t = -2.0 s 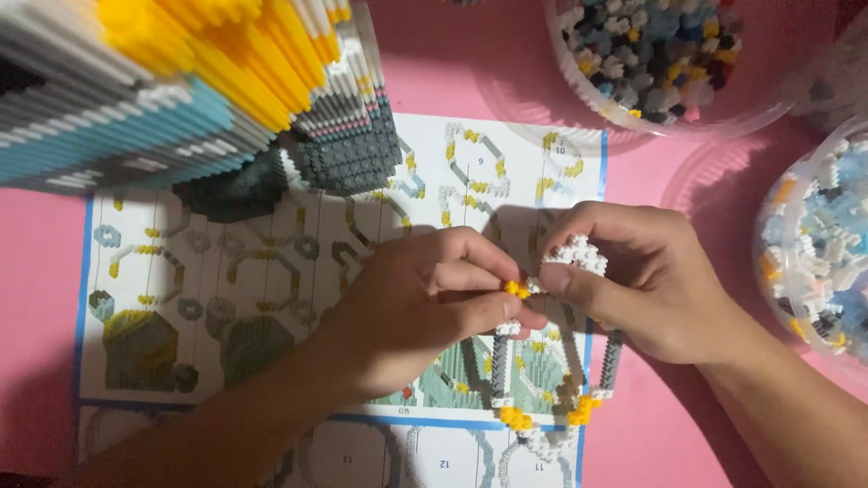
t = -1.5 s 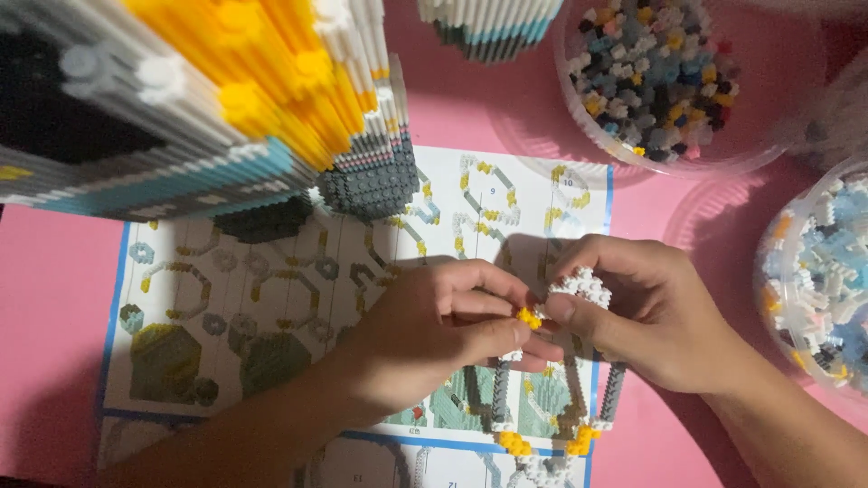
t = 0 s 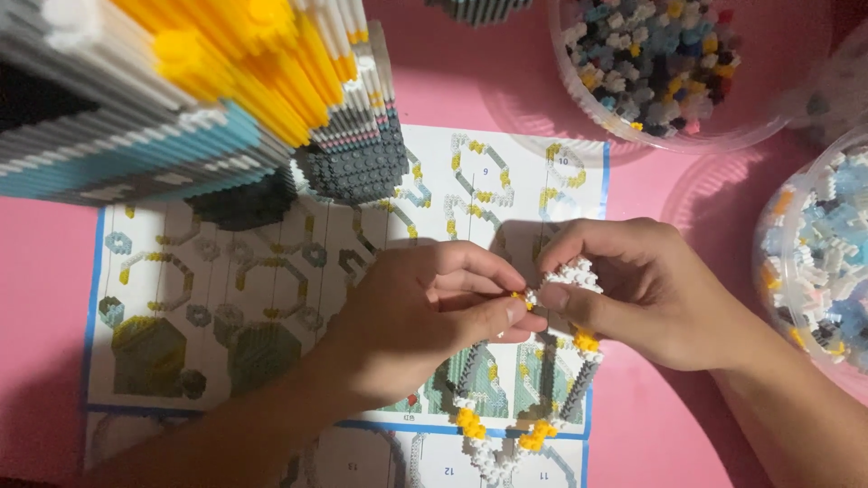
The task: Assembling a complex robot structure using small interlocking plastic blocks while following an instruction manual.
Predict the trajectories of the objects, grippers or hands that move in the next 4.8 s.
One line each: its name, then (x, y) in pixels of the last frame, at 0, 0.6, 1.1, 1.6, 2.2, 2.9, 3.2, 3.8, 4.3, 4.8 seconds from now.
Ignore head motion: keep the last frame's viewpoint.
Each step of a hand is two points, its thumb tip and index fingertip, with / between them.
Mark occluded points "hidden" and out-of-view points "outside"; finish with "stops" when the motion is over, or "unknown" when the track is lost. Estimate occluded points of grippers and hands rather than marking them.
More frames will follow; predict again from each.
left hand: (521, 308)/(526, 293) (510, 313)/(523, 287) (520, 316)/(523, 293) (520, 316)/(517, 300) (518, 321)/(497, 326) (518, 320)/(492, 319) (521, 320)/(491, 320) (518, 320)/(491, 321) (518, 318)/(494, 316) (521, 317)/(493, 314)
right hand: (546, 295)/(540, 288) (544, 298)/(540, 293) (539, 301)/(536, 297) (540, 303)/(547, 302) (538, 312)/(544, 314) (542, 310)/(549, 312) (541, 308)/(547, 312) (543, 307)/(549, 312) (545, 302)/(551, 309) (545, 301)/(547, 305)

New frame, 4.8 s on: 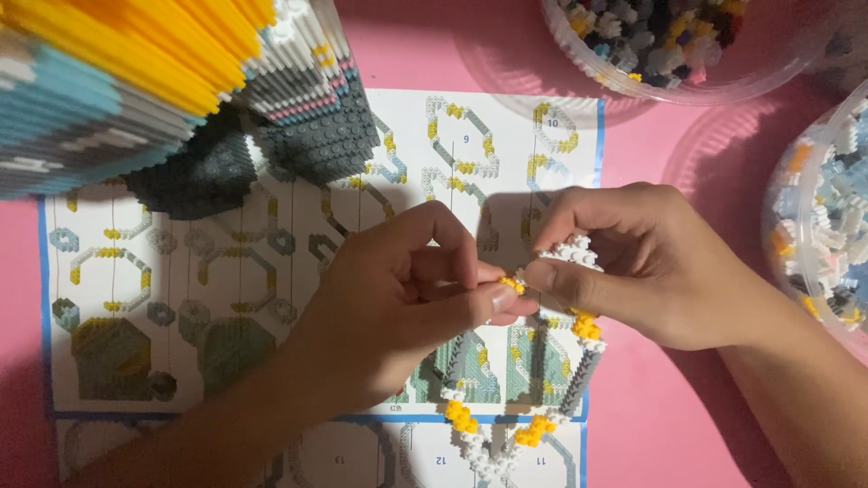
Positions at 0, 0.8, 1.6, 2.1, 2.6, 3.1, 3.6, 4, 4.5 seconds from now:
white, grey and yellow block ring: (525, 357) (533, 359) (493, 380) (489, 406) (495, 402) (500, 401) (518, 420) (528, 446) (528, 429)
left hand: (504, 295)/(473, 294) (497, 299)/(457, 304) (492, 306)/(514, 270) (507, 346)/(522, 328) (522, 334)/(534, 326) (539, 340)/(548, 331) (542, 335)/(546, 345) (551, 365)/(539, 376) (548, 344)/(541, 351)
right hand: (532, 275)/(535, 279) (527, 282)/(536, 291) (525, 285)/(508, 284) (531, 310)/(522, 303) (537, 323)/(535, 321) (551, 318)/(534, 325) (562, 319)/(541, 329) (574, 330)/(575, 371) (572, 317)/(580, 362)

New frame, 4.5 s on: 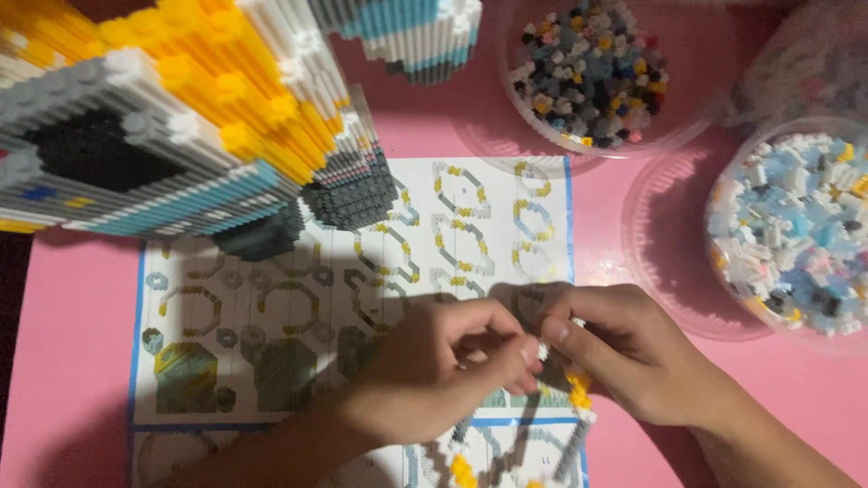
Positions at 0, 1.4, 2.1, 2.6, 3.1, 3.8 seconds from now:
white, grey and yellow block ring: (522, 420) (554, 452) (562, 452) (518, 397) (512, 378) (507, 371)
left hand: (533, 350)/(531, 360) (848, 188)/(848, 188) (497, 334)/(490, 301) (475, 307)/(493, 286) (477, 299)/(497, 293) (480, 306)/(498, 303)
right hand: (547, 324)/(561, 364) (561, 355)/(575, 372) (559, 394)/(558, 374) (509, 343)/(508, 327) (510, 326)/(497, 309) (515, 314)/(511, 307)

